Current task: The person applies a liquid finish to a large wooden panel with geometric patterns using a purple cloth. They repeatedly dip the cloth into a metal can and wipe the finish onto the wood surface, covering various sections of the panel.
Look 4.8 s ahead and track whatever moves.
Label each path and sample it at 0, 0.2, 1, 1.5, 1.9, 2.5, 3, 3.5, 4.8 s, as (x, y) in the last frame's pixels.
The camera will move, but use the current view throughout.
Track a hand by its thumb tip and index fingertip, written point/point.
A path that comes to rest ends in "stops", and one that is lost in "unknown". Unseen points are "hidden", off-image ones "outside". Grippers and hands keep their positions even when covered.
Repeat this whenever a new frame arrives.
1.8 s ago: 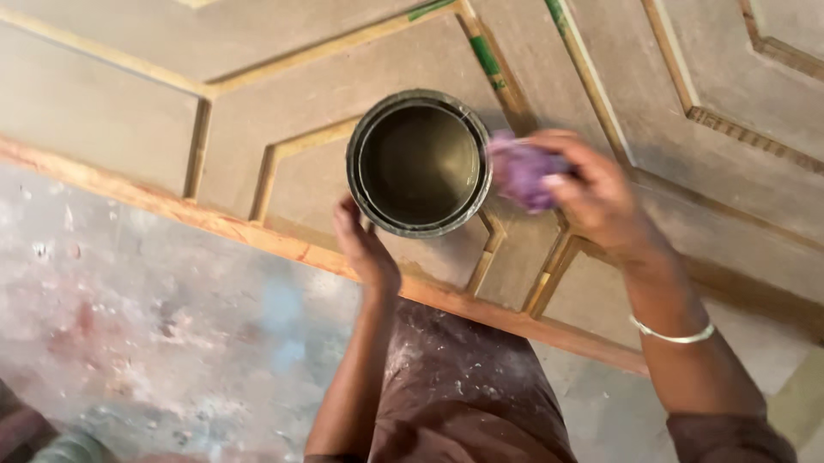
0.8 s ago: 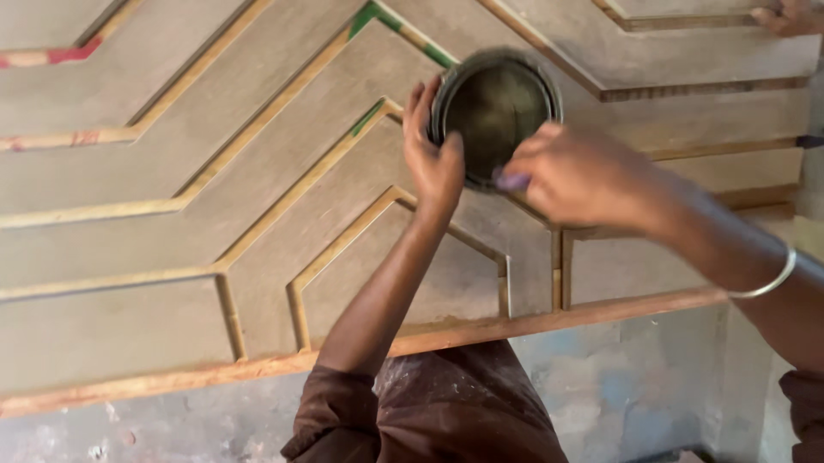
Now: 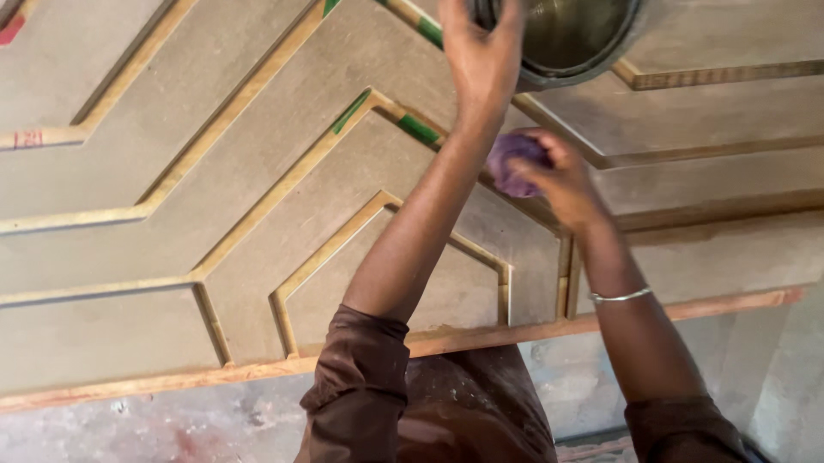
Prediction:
metal can: (564, 28) (543, 50) (543, 50) (543, 50) (543, 50) (543, 50) hidden hidden hidden
purple cloth: (518, 163) (442, 146) (416, 123) (369, 104) (337, 138) (285, 193) (247, 234) (227, 252) (200, 296)
left hand: (510, 8)/outside (409, 62)/(390, 32) (337, 152)/(306, 126) (268, 199)/(239, 181) (184, 256)/(161, 241) (178, 269)/(161, 242) (144, 302)/(134, 275) (120, 292)/(99, 272) (111, 323)/(94, 312)
right hand: (515, 160)/(512, 139) (435, 152)/(435, 132) (407, 122)/(411, 108) (376, 115)/(381, 103) (228, 242)/(220, 231) (237, 246)/(224, 241) (248, 232)/(242, 231) (228, 250)/(221, 246) (218, 309)/(194, 291)

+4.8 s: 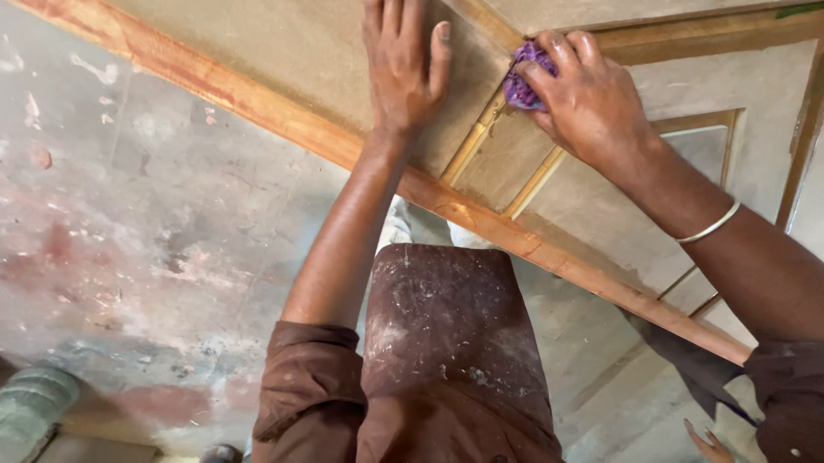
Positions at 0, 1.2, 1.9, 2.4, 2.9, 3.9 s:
purple cloth: (528, 77) (516, 84) (475, 172) (688, 73) (679, 63) hidden
right hand: (531, 110)/(530, 67) (501, 120)/(504, 116) (494, 180)/(462, 162) (671, 88)/(666, 61) (725, 78)/(722, 67) unknown

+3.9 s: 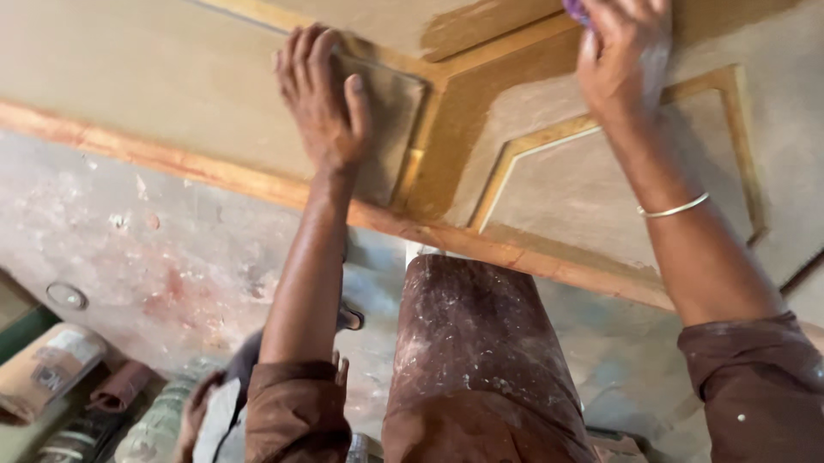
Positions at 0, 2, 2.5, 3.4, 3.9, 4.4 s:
purple cloth: hidden outside outside (785, 291) outside outside
left hand: (355, 75)/(329, 33) (707, 136)/(739, 85) (713, 140)/(745, 91) (721, 142)/(751, 98) (775, 189)/(799, 153) (820, 205)/outside

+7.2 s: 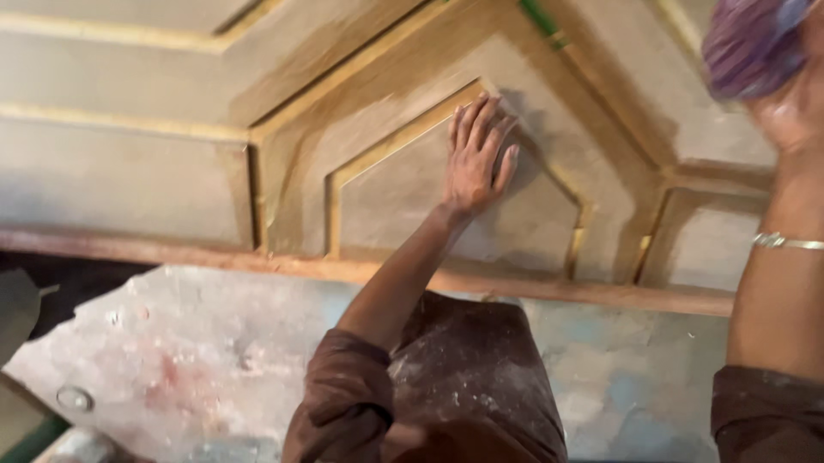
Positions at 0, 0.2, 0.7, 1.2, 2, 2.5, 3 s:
purple cloth: (756, 45) (509, 128) (442, 115) (455, 106) (339, 176) (338, 243) (340, 215)
left hand: (512, 149)/(511, 119) (389, 179)/(383, 147) (297, 145)/(289, 122) (279, 167)/(278, 151) (260, 224)/(258, 209) (263, 237)/(258, 221) (282, 220)/(273, 204)
right hand: (767, 27)/(777, 5) (505, 136)/(508, 103) (442, 115)/(436, 120) (463, 107)/(461, 105) (344, 185)/(333, 168) (349, 235)/(342, 238) (355, 218)/(348, 219)

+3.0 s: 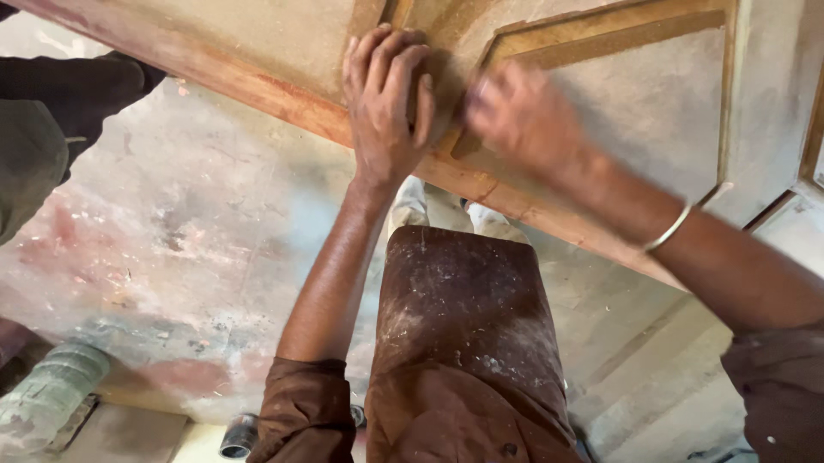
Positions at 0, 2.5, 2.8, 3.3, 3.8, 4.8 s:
purple cloth: (471, 100) (691, 47) (728, 167) (735, 178) (689, 224) (688, 218)
left hand: (419, 78)/(416, 49) (642, 78)/(675, 25) (645, 83)/(683, 39) (692, 116)/(734, 71) (685, 121)/(725, 79) (682, 151)/(719, 115)
right hand: (491, 111)/(481, 108) (688, 31)/(695, 51) (717, 170)/(744, 161) (720, 177)/(747, 168) (682, 217)/(705, 220) (677, 212)/(699, 208)

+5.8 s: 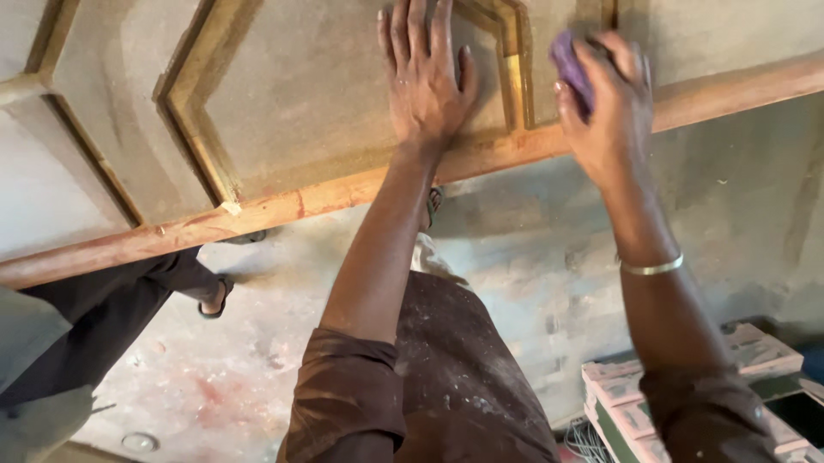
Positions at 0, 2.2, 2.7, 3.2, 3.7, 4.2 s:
purple cloth: (572, 69) hidden (584, 34) outside outside (142, 113)
left hand: (462, 48)/outside outside outside outside outside (51, 118)/(8, 83)
right hand: (558, 98)/(574, 59) outside (560, 87)/(573, 18) (571, 12)/outside outside (169, 135)/(125, 117)

